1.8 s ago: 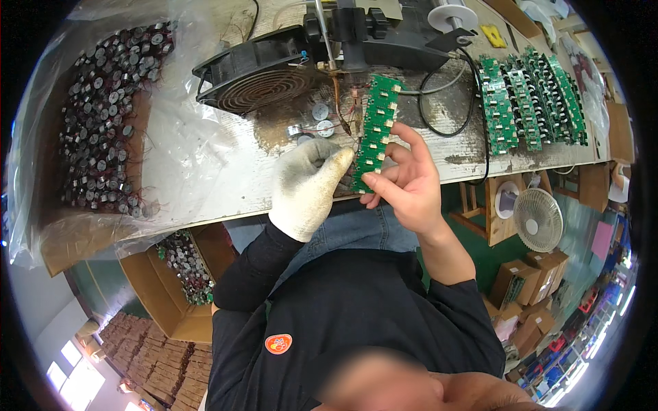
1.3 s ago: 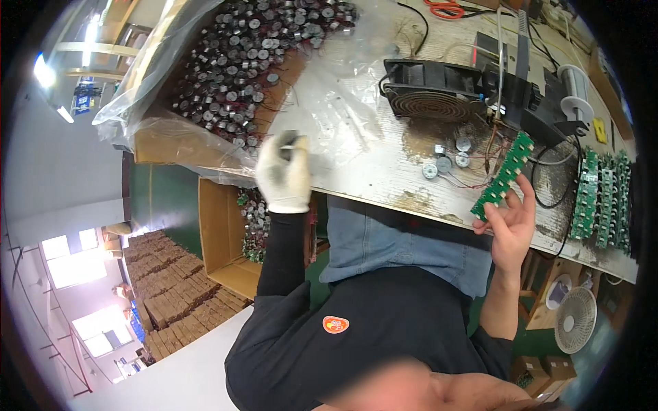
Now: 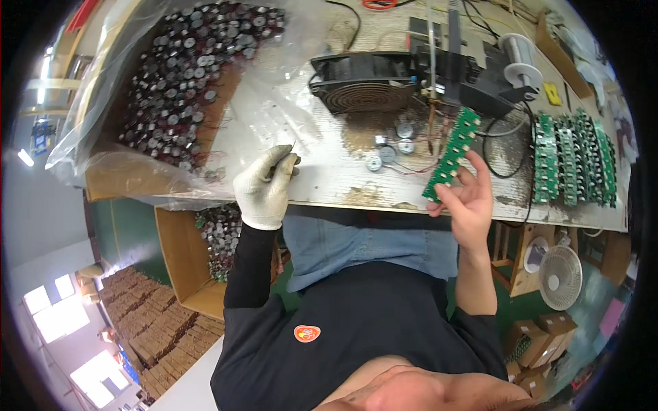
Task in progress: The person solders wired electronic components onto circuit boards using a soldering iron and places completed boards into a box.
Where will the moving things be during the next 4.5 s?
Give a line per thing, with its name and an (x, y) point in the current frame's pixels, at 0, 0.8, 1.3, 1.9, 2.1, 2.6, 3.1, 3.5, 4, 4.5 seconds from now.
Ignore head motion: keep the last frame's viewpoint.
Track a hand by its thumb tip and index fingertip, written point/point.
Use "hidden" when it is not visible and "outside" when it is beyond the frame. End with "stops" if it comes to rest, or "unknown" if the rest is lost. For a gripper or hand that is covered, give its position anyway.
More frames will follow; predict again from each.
green circuit board strip: (452, 154) (449, 148) (454, 146) (458, 144) (457, 147) (457, 148) (453, 149) (458, 147) (457, 151) (470, 141)
round silver component with wires: (294, 171) (389, 153) (389, 152) (389, 146) (388, 149) (388, 149) (386, 147) (387, 147) (388, 147) (381, 153)
left hand: (291, 160)/(288, 149) (410, 176)/(411, 179) (414, 169)/(422, 170) (416, 166)/(423, 166) (414, 169)/(422, 171) (415, 170)/(423, 173) (414, 170)/(421, 171) (417, 169)/(424, 172) (418, 171)/(422, 179) (326, 161)/(315, 146)
right hand: (441, 188)/(462, 149) (441, 185)/(458, 145) (441, 183)/(462, 143) (445, 181)/(467, 140) (443, 185)/(465, 144) (442, 186)/(464, 145) (440, 186)/(462, 145) (443, 185)/(465, 144) (442, 188)/(465, 147) (462, 172)/(478, 141)

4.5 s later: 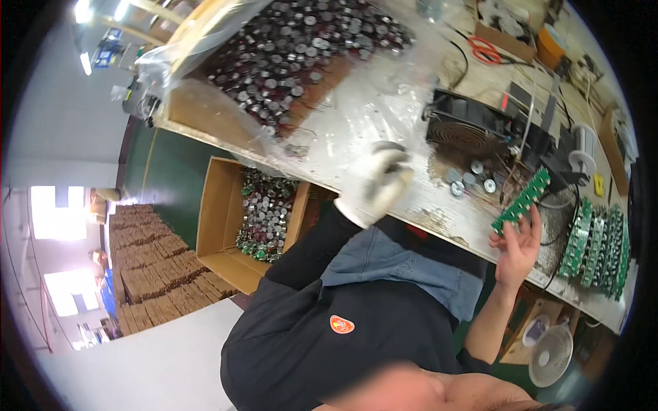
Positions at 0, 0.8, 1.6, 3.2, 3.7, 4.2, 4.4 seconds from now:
round silver component with wires: (458, 189) (458, 189) (458, 189) (469, 176) (472, 177) stops
round silver component with wires: hidden hidden (300, 149) (453, 185) (449, 175) stops
left hand: (407, 176)/(404, 159) (306, 148)/(304, 138) (360, 145)/(358, 136) (480, 216)/(475, 220) (476, 209)/(474, 211) stops

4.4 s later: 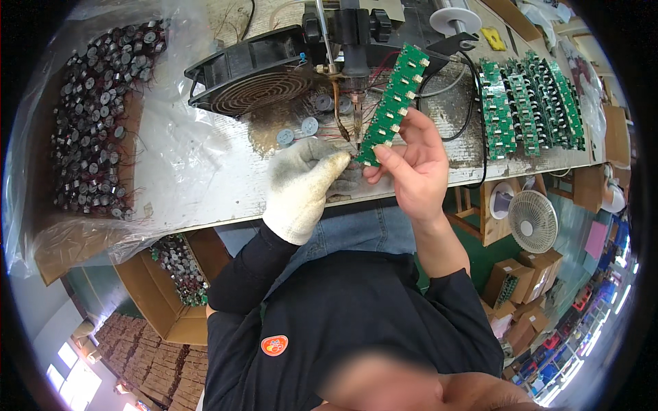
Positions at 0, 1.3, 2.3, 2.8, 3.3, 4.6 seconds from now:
green circuit board strip: (394, 105) (393, 113) (176, 230) (147, 170) (149, 147) (165, 144)
left hand: (342, 154)/(344, 156) (349, 162)/(348, 163) (204, 224)/(189, 194) (157, 154)/(179, 129) (157, 145)/(180, 128) (157, 170)/(152, 148)
right hand: (381, 150)/(396, 108) (385, 160)/(398, 114) (215, 200)/(215, 202) (171, 134)/(183, 139) (159, 118)/(165, 149) (159, 140)/(160, 142)

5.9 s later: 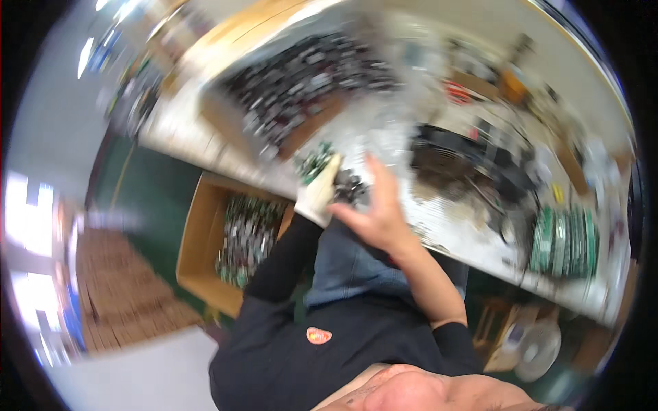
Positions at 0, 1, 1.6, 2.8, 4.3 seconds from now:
pile of silver wired components: (298, 84) (298, 84) (295, 84) (288, 89) (305, 97)
left hand: (334, 168)/(340, 157) (271, 224)/(263, 228) (349, 96)/(328, 81) (382, 82)/(363, 71) (391, 138)/(384, 112)
right hand: (336, 209)/(366, 159) (377, 259)/(378, 240) (374, 275)/(372, 258) (371, 276)/(370, 259) (361, 286)/(359, 272)

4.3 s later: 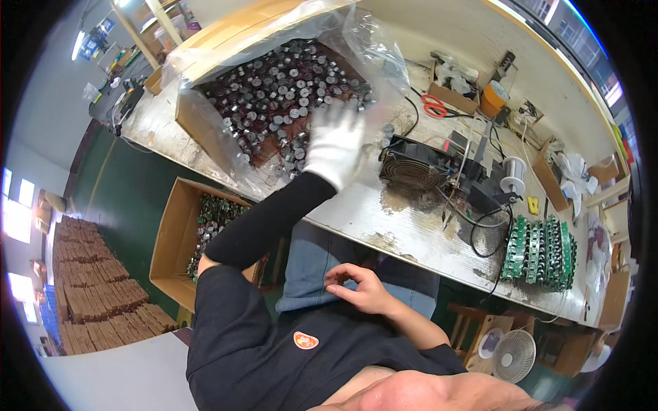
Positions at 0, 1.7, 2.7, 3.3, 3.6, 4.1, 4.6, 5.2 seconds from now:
round silver component with wires: hidden hidden hidden (288, 192) (288, 192) (288, 206) (290, 203) (321, 200)
pile of silver wired components: (283, 103) (293, 115) (291, 109) stops
left hand: (364, 147)/(359, 121) (323, 80)/(307, 68) (341, 114)/(319, 111) (318, 133)/(317, 107) (267, 206)/(283, 199) (285, 188)/(283, 184) (265, 214)/(252, 204) (304, 205)/(300, 195)
right hand: (329, 292)/(327, 279) (332, 290)/(331, 279) (328, 294)/(326, 284) (328, 296)/(326, 286) (325, 299)/(323, 289) (379, 291)/(380, 278) (378, 293)/(378, 280) (430, 298)/(435, 282)

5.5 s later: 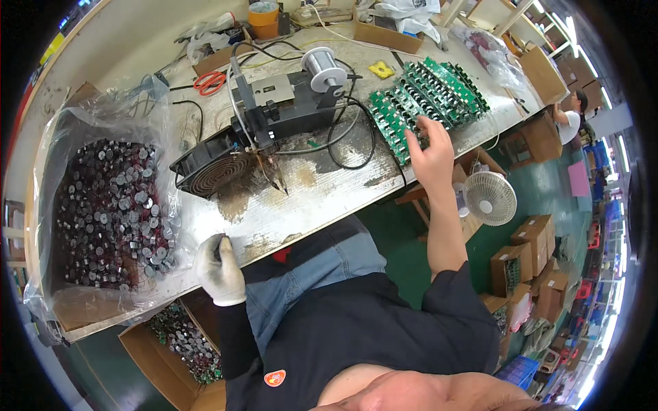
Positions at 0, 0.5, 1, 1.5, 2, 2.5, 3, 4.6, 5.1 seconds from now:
green circuit board strip: (392, 127) (391, 124) (365, 186) (308, 227) (309, 224) (309, 224) (311, 226) (316, 203) hidden
round silver component with wires: (191, 256) (205, 235) hidden hidden hidden hidden hidden (265, 213) (265, 213)
left hand: (224, 241)/(221, 237) (234, 235)/(231, 231) (260, 227)/(257, 225) (286, 214)/(287, 220) (286, 210)/(288, 214) (285, 212)/(287, 216) (287, 207)/(288, 215) (134, 234)/(123, 235) (133, 216)/(126, 218)
right hand: (410, 132)/(418, 124) (392, 107)/(400, 100) (370, 174)/(372, 155) (313, 225)/(308, 204) (314, 222)/(311, 201) (315, 221)/(312, 200) (316, 224)/(314, 202) (318, 206)/(318, 175) unknown

